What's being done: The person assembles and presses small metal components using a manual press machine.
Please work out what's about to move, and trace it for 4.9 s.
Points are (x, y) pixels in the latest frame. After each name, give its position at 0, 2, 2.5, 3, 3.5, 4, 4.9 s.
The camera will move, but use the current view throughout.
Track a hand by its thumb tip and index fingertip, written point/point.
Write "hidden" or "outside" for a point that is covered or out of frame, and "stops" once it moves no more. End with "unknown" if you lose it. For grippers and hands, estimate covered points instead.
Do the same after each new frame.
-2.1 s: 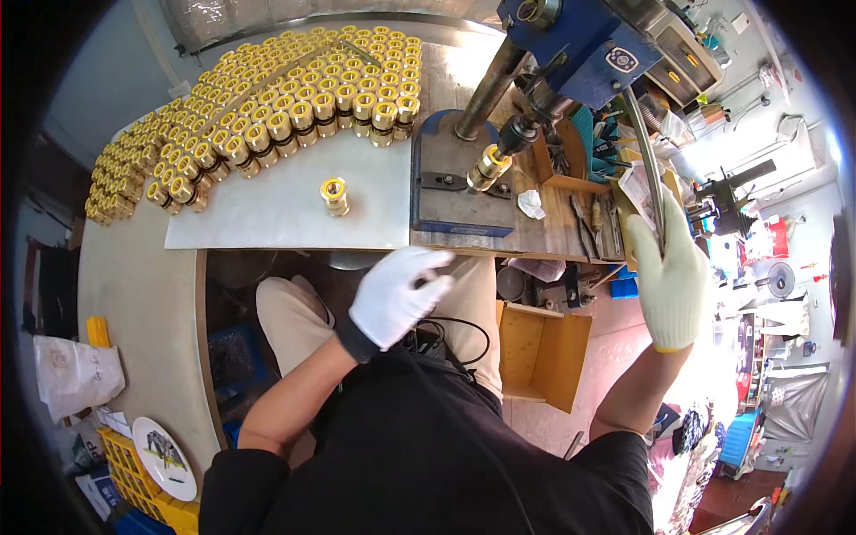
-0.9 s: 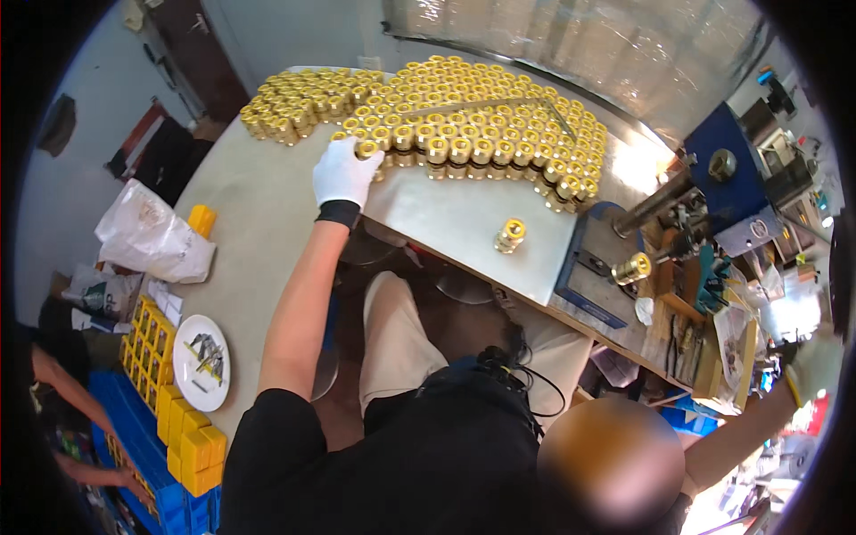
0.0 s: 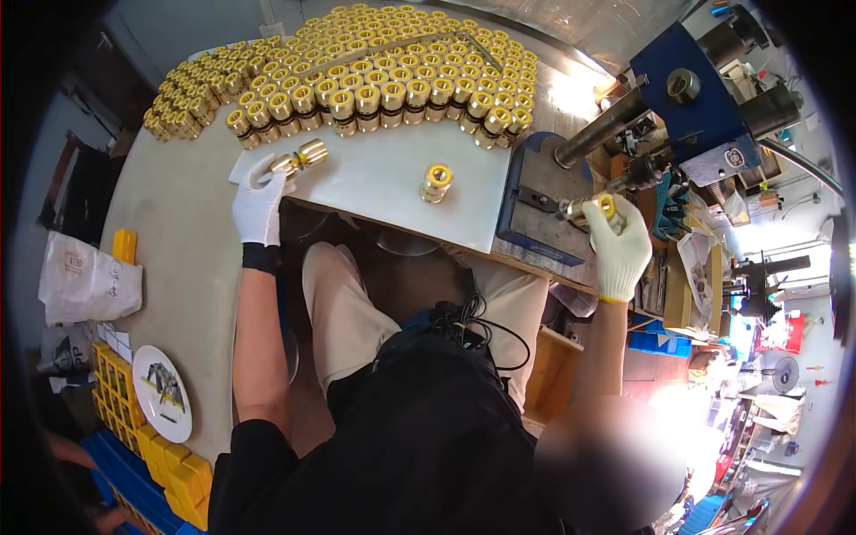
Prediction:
metal press lever: (805, 162) (795, 208) (719, 232) (712, 226) (805, 165) stops
brass fitting: (588, 209) (467, 183) stops
brass fitting: (300, 159) (585, 204) (585, 204) (585, 204) (585, 204) (583, 202) (456, 207)
brass fitting: hidden hidden hidden hidden (346, 106) (328, 124) (363, 152)
left hand: (280, 169)/(271, 156) (508, 314)/(510, 294) (704, 390)/(727, 346) (607, 370)/(628, 317) (362, 108)/(338, 88) (334, 124)/(324, 104) (342, 161)/(333, 144)
right hand: (583, 204)/(602, 201) (814, 281)/(811, 263) (695, 272)/(707, 250) (694, 278)/(707, 260) (793, 248)/(792, 218) (580, 199)/(599, 193) (447, 218)/(471, 201)

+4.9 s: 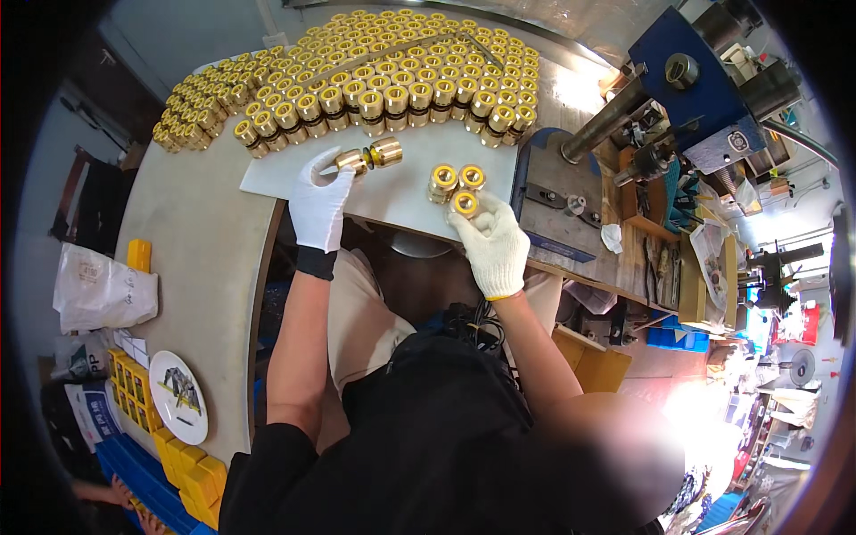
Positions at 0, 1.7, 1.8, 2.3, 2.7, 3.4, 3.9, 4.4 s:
metal press lever: (807, 142) hidden (794, 169) (729, 214) (701, 197) (806, 139) stops
brass fitting: (369, 156) (592, 193) (592, 193) (592, 193) (592, 193) (592, 193) (592, 197) (502, 207)
brass fitting: hidden hidden hidden hidden hidden (366, 100) (360, 133) (375, 143)
left hand: (349, 166)/(339, 150) (528, 514)/(532, 497) (522, 458)/(549, 458) (740, 375)/(759, 334) (680, 364)/(705, 324) (377, 107)/(368, 81) (358, 137)/(346, 117) (358, 151)/(347, 134)

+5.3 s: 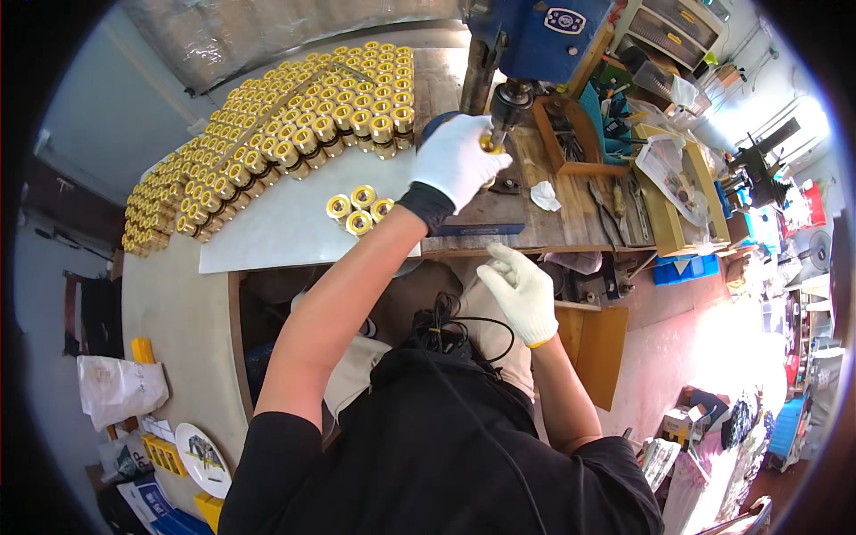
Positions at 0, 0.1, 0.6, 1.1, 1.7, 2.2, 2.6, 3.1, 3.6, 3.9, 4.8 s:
metal press lever: outside outside outside outside outside outside outside outside (639, 119) (629, 120) (677, 20)
brass fitting: (340, 210) (340, 210) (353, 215) (269, 285) (165, 222) hidden hidden hidden hidden hidden hidden
brass fitting: (364, 199) (364, 199) (375, 196) (279, 268) (171, 210) hidden hidden hidden hidden hidden hidden
brass fitting: (360, 225) (360, 225) (368, 230) (279, 296) (169, 226) hidden hidden hidden hidden hidden hidden
brass fitting: (383, 210) (383, 210) (394, 216) (296, 277) (177, 214) (172, 221) (172, 221) hidden hidden hidden hidden
brass fitting: (490, 144) (481, 153) (481, 166) stops
left hand: (500, 161)/(484, 131) (495, 164)/(479, 133) (406, 234)/(388, 194) (312, 281)/(295, 274) (188, 209)/(176, 216) (198, 244)/(191, 235) (197, 230)/(195, 218) (169, 270)/(172, 261) (418, 285)/(421, 274) (677, 329)/(696, 277) (300, 167)/(281, 148)
right hand: (479, 272)/(489, 249) (479, 265)/(489, 244) (537, 241)/(539, 224) (557, 226)/(556, 216) (560, 214)/(558, 207) stops

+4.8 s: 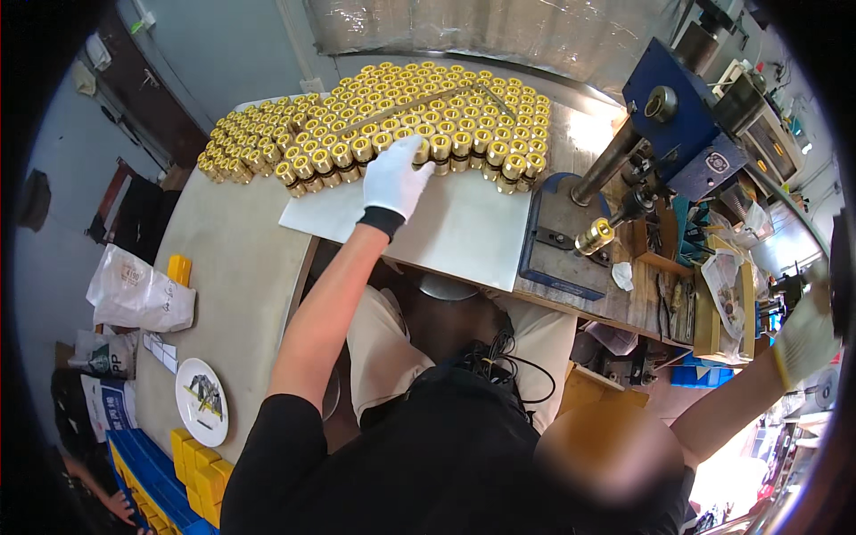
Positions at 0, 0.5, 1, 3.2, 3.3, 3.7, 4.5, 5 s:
metal press lever: (791, 184) (811, 151) (811, 151) (730, 256) (728, 254) (710, 243) (811, 154) (811, 154)
brass fitting: (595, 237) (602, 237) (610, 240) (468, 235) stops
brass fitting: (417, 151) (424, 161) (431, 188) (602, 237) stops
brass fitting: hidden hidden hidden hidden hidden hidden (454, 137) (440, 178)
left hand: (439, 165)/(428, 140) (428, 165)/(421, 145) (420, 190)/(413, 177) (671, 400)/(696, 364) (691, 410)/(717, 370) (697, 404)/(725, 360) (459, 153)/(455, 132) (429, 180)/(419, 167)

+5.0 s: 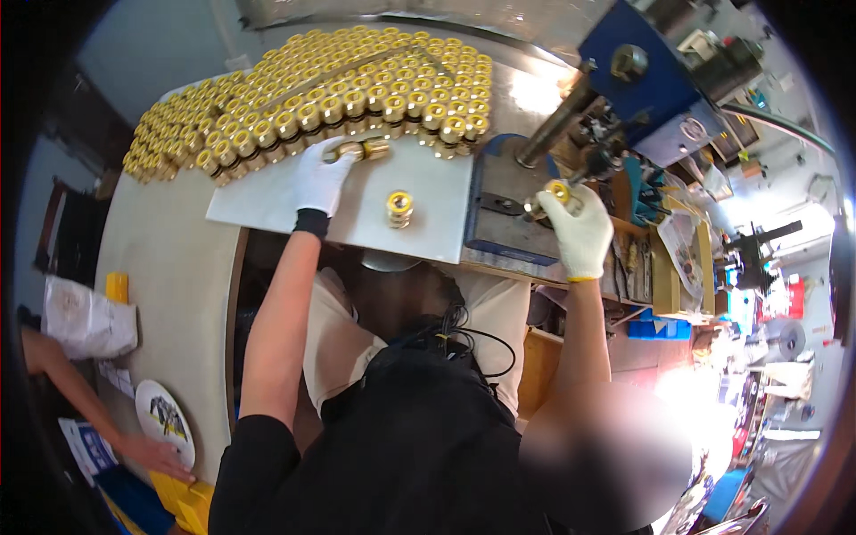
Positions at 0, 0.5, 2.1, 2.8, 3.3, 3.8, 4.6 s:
metal press lever: (782, 126) (782, 126) (773, 127) (669, 205) (726, 219) (775, 118) (775, 118)
brass fitting: (548, 199) (437, 205) (424, 203) stops
brass fitting: (361, 150) (376, 152) (549, 200) (549, 200) (549, 200) (549, 200) (477, 233)
brass fitting: hidden hidden hidden hidden hidden (443, 130) (419, 151)
left hand: (350, 154)/(338, 141) (361, 159)/(353, 142) (621, 461)/(646, 448) (668, 362)/(694, 323) (499, 162)/(491, 142) (449, 139)/(448, 126) (405, 151)/(400, 139)
right hand: (545, 196)/(567, 190) (435, 214)/(448, 189) unknown

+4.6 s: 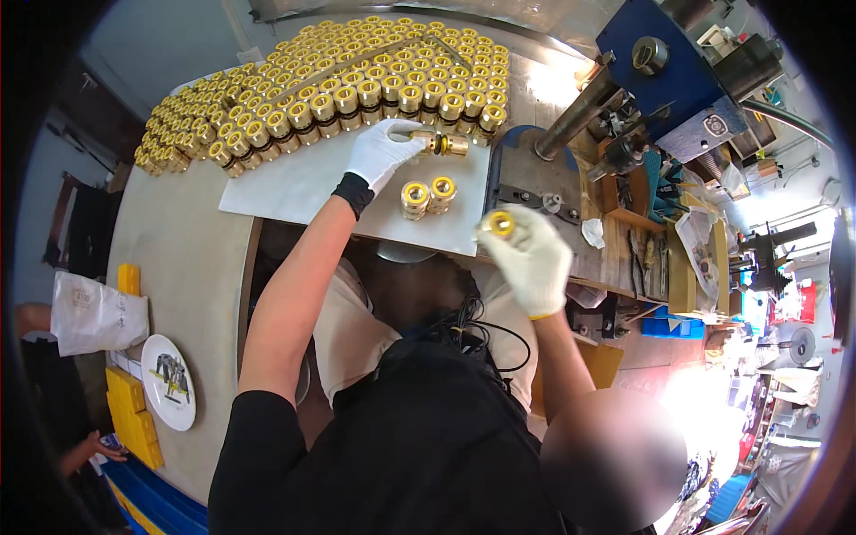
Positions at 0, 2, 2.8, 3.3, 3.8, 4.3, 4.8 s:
metal press lever: (792, 122) (780, 180) (683, 202) (805, 206) (792, 134) (792, 134) hidden
brass fitting: (498, 226) (439, 220) stops
brass fitting: (439, 143) (560, 193) (560, 193) (560, 193) (563, 193) (540, 220) (466, 205)
left hand: (424, 143)/(419, 131) (494, 323)/(496, 300) (679, 363)/(692, 322) (511, 335)/(520, 295) (396, 307)/(398, 288) (415, 308)/(415, 286) (441, 262)/(428, 225)
right hand: (484, 234)/(505, 213) (812, 243)/(817, 218) (651, 242)/(676, 210) unknown

